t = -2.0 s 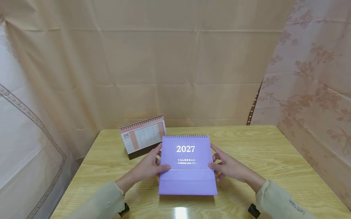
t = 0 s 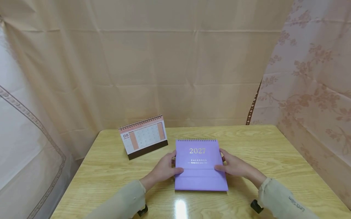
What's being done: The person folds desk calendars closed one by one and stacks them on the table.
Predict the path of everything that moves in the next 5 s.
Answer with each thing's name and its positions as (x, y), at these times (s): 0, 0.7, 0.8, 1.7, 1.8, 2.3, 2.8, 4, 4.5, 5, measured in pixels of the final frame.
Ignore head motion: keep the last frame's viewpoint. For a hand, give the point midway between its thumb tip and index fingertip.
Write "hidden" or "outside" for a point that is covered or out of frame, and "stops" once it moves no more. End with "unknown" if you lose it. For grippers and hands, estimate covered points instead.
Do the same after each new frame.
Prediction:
left hand: (181, 159) (182, 159) (182, 159) (185, 161) (185, 161) (183, 164) (185, 165) (188, 174) stops
right hand: (217, 158) (218, 161) (218, 161) (218, 164) (218, 164) (218, 165) (215, 165) (218, 174) stops

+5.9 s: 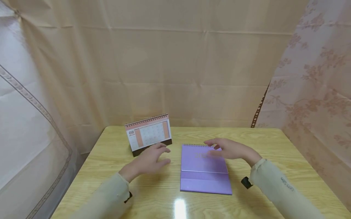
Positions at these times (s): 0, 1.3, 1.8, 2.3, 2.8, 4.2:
left hand: (170, 156) (131, 126) (133, 128) stops
right hand: (206, 147) (166, 115) (167, 114) (164, 116) stops

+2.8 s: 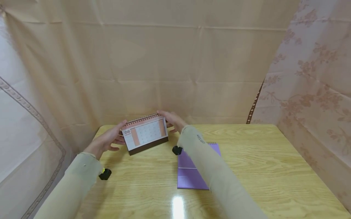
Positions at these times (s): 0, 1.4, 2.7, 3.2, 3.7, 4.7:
left hand: (128, 128) (128, 127) (128, 126) (128, 126) (129, 124) (125, 119)

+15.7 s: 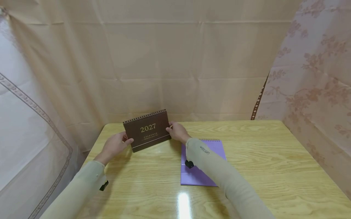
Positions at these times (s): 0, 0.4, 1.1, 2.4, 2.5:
brown desk calendar: (148, 130) (147, 130) (148, 130) (157, 128) (159, 127)
left hand: (131, 140) (131, 141) (132, 144) (138, 141) (140, 140)
right hand: (168, 126) (168, 126) (169, 126) (179, 126) (181, 126)

